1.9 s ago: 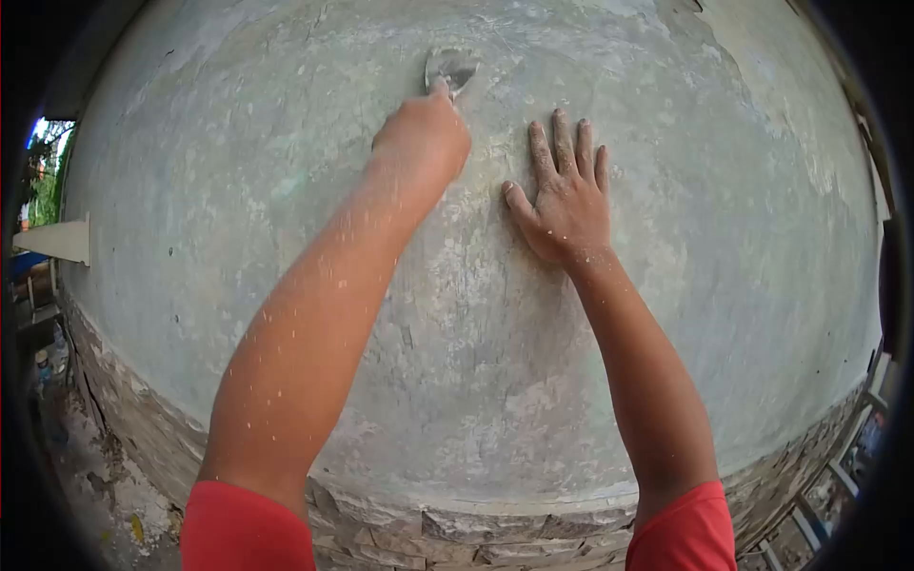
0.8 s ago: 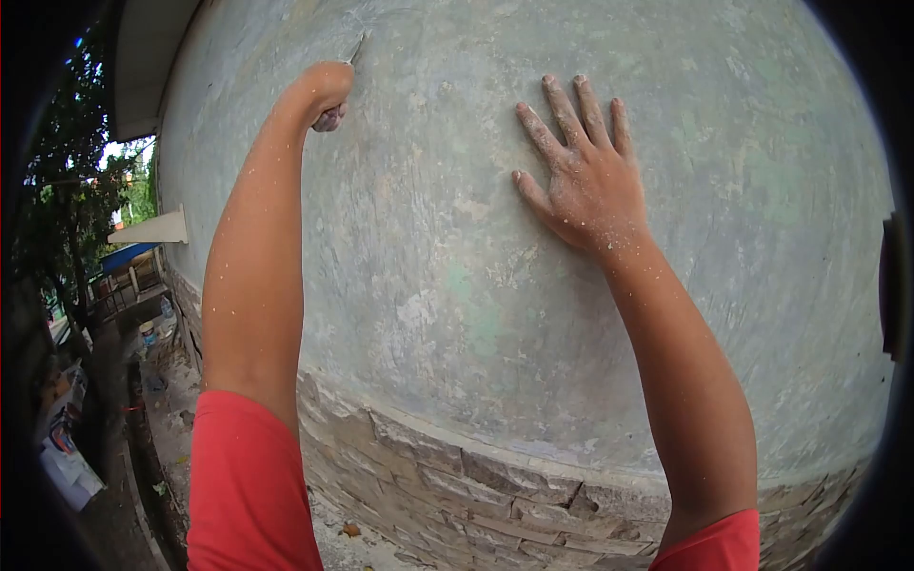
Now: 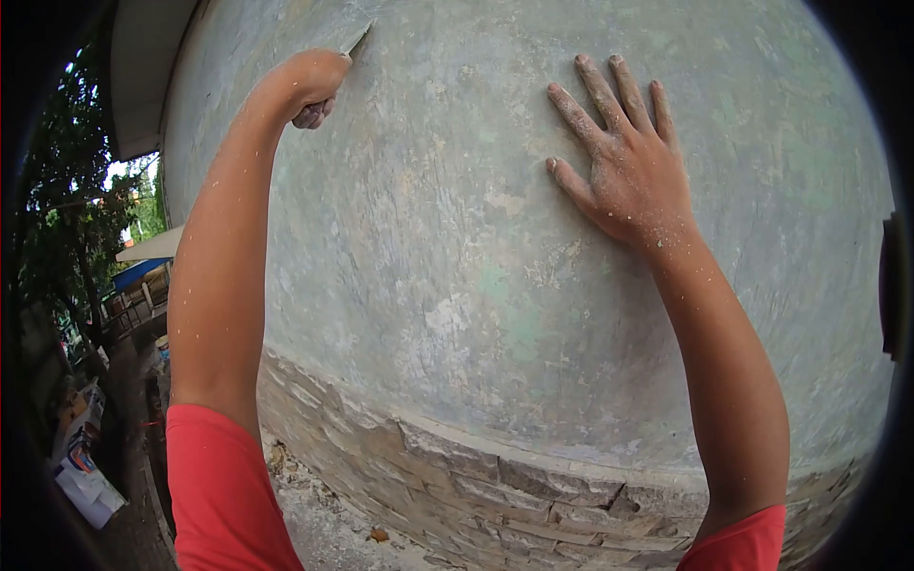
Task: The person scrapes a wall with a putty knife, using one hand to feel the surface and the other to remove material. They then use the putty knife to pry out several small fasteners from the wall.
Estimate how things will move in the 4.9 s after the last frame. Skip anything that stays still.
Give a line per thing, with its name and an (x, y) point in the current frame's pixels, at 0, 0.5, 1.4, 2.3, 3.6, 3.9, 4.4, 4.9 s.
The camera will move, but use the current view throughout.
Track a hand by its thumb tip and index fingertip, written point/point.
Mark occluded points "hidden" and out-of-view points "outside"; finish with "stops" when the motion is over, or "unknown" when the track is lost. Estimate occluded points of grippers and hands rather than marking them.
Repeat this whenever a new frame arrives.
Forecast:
metal putty knife with dark red handle: (351, 51) (387, 116) (321, 73) (431, 167) (529, 35) (536, 48) outside (636, 70)
left hand: (342, 59)/(338, 68) (376, 149)/(367, 124) (316, 79)/(317, 80) (426, 197)/(414, 164) (483, 80)/(452, 42) (494, 93)/(448, 38) (501, 110)/(456, 51) (528, 144)/(475, 78)

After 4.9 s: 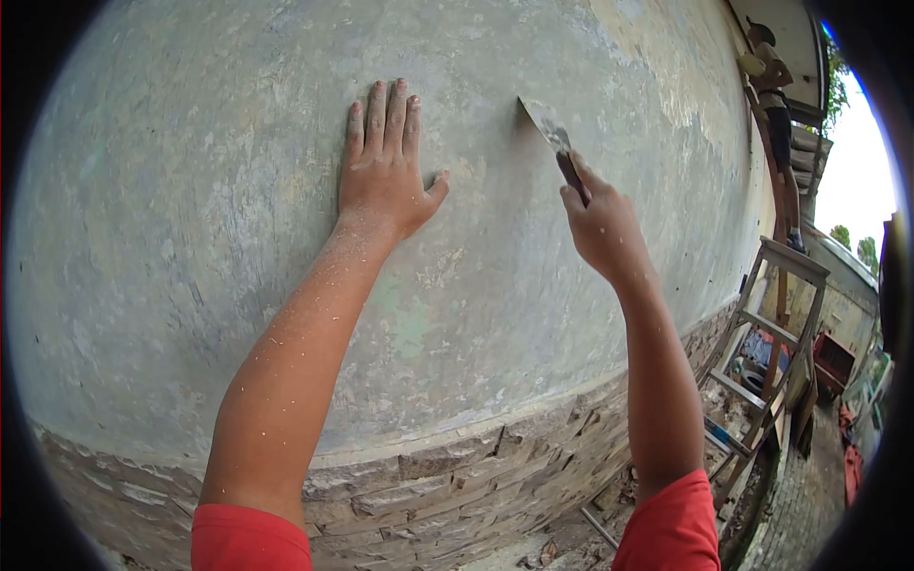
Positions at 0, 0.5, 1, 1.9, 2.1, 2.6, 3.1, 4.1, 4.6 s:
metal putty knife with dark red handle: (558, 144) (629, 150) (663, 148) (677, 167) (684, 149) (688, 155) (688, 164) (694, 162) (697, 168)
left hand: (434, 167)/(410, 97) (506, 187)/(488, 121) (581, 187)/(578, 133) (582, 201)/(582, 149) (590, 207)/(592, 156) (635, 200)/(639, 156) (632, 200)/(641, 159) (633, 207)/(638, 167) (631, 209)/(636, 169)
right hand: (571, 181)/(573, 147) (638, 185)/(635, 158) (665, 178)/(664, 155) (682, 188)/(680, 170) (687, 170)/(683, 156) (689, 180)/(686, 160) (692, 186)/(684, 165) (696, 189)/(687, 175) (703, 190)/(693, 182)

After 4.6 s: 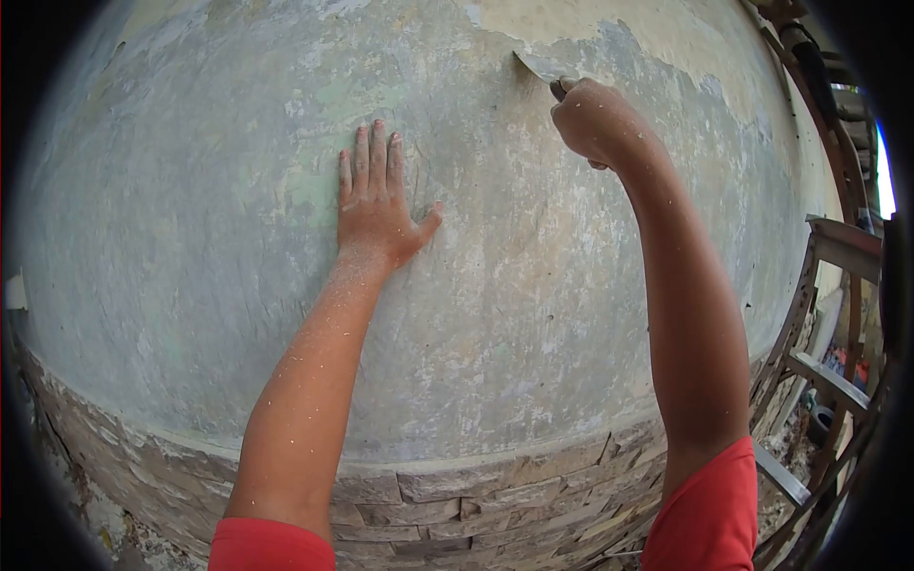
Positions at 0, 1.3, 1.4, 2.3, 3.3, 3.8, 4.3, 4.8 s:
metal putty knife with dark red handle: (551, 80) (461, 168) (412, 275) (262, 412) (222, 421) (192, 418) (173, 395) (146, 353)
left hand: (426, 202)/(390, 134) (343, 251)/(319, 178) (291, 254)/(261, 189) (198, 368)/(173, 323) (224, 445)/(236, 460) (188, 435)/(200, 449) (163, 414)/(179, 427) (140, 378)/(149, 396)
right hand: (581, 116)/(570, 113) (474, 229)/(486, 172) (422, 335)/(433, 269) (257, 453)/(269, 414) (301, 534)/(313, 513) (203, 449)/(206, 428) (171, 434)/(183, 419) (143, 399)/(152, 381)

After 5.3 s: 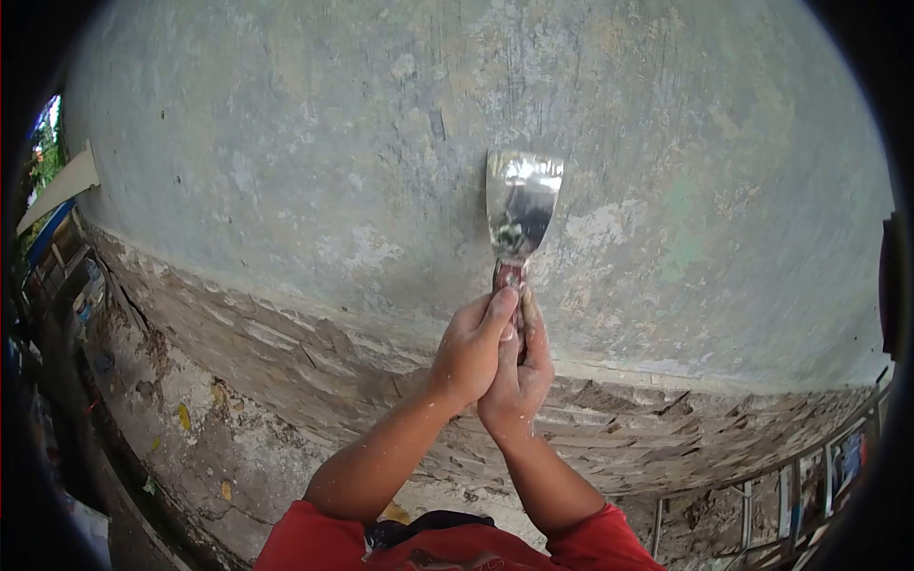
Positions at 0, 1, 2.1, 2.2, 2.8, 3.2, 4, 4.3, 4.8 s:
metal putty knife with dark red handle: (514, 248) (317, 267) (281, 263) (286, 256) (286, 258) (285, 271) (241, 278) (240, 283) (244, 264)
left hand: (500, 298)/(515, 329) (304, 285)/(320, 308) (261, 281)/(271, 307) (264, 281)/(273, 306) (270, 279)/(282, 300) (270, 288)/(280, 309) (231, 288)/(241, 307) (228, 294)/(233, 315) (228, 283)/(237, 301)
right hand: (501, 336)/(514, 298) (309, 313)/(330, 291) (263, 307)/(280, 287) (265, 309)/(281, 288) (269, 306)/(284, 284) (269, 313)/(285, 292) (231, 313)/(242, 296) (228, 316)/(239, 299) (230, 305)/(241, 289)

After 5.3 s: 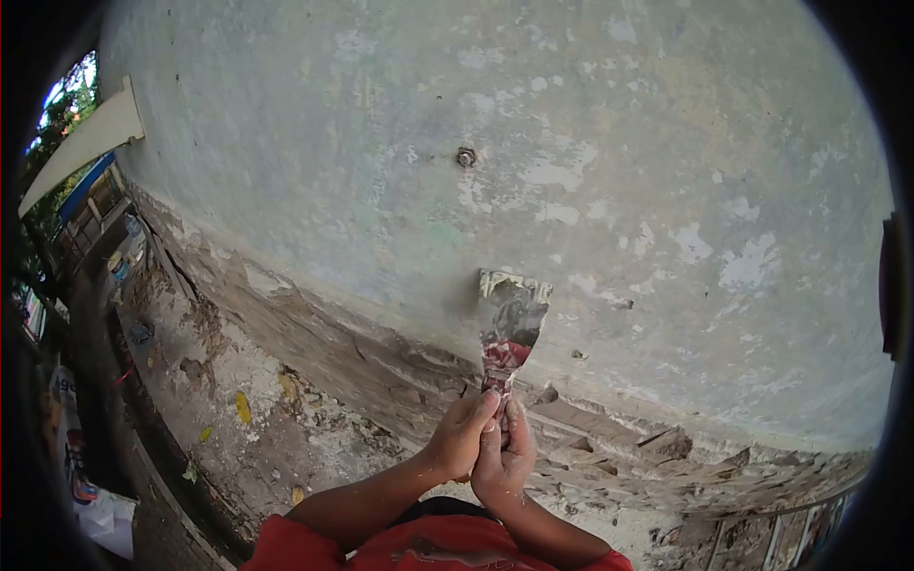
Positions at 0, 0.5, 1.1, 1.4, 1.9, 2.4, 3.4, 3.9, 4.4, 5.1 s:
metal putty knife with dark red handle: (503, 357) (394, 280) (299, 234) (258, 212) (224, 172) (237, 173) (215, 192) (201, 202) (202, 202) (219, 212)
left hand: (497, 379)/(509, 410) (365, 311)/(377, 340) (278, 260)/(296, 284) (243, 238)/(258, 260) (206, 192)/(211, 223) (221, 195)/(226, 224) (203, 213)/(206, 233) (193, 212)/(195, 231) (193, 211)/(193, 228) (208, 225)/(215, 241)
right hand: (490, 411)/(508, 376) (362, 337)/(385, 313) (272, 281)/(290, 259) (240, 260)/(250, 241) (210, 215)/(229, 198) (221, 219)/(237, 200) (201, 232)/(213, 214) (190, 228)/(200, 212) (193, 230)/(206, 216) (206, 242)/(219, 227)

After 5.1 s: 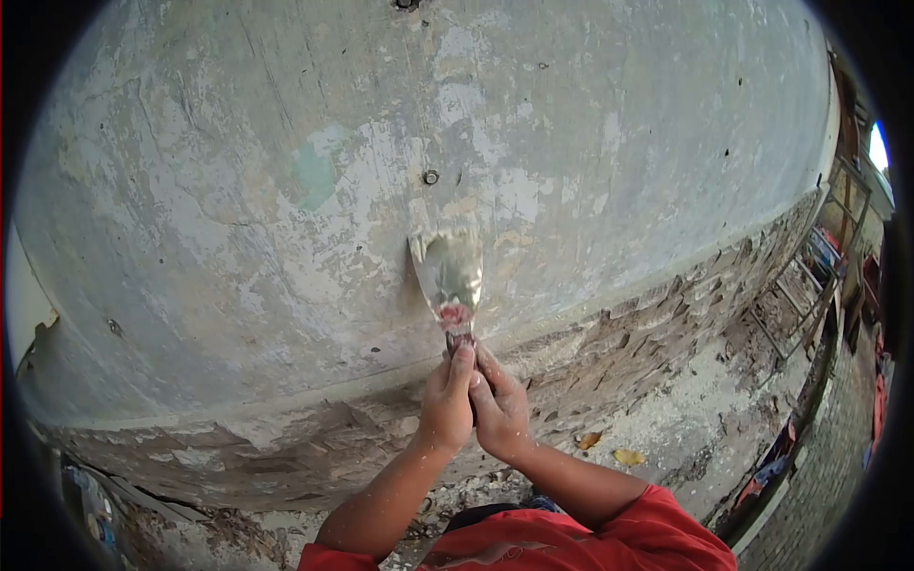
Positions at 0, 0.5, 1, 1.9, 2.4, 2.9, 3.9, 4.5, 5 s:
metal putty knife with dark red handle: (454, 314) (522, 322) (559, 285) (375, 364) (366, 387) (414, 395) (422, 399) (411, 397) (415, 392)
left hand: (458, 344)/(483, 356) (529, 342)/(554, 361) (570, 314)/(592, 329) (376, 392)/(408, 411) (370, 416)/(394, 440) (417, 415)/(436, 433) (421, 415)/(449, 441) (409, 415)/(435, 441) (411, 405)/(432, 435)
right hand: (468, 372)/(468, 336) (543, 371)/(532, 342) (586, 343)/(568, 319) (389, 416)/(380, 389) (380, 435)/(377, 409) (428, 434)/(424, 413) (441, 436)/(434, 418) (426, 437)/(424, 417) (425, 429)/(423, 409)

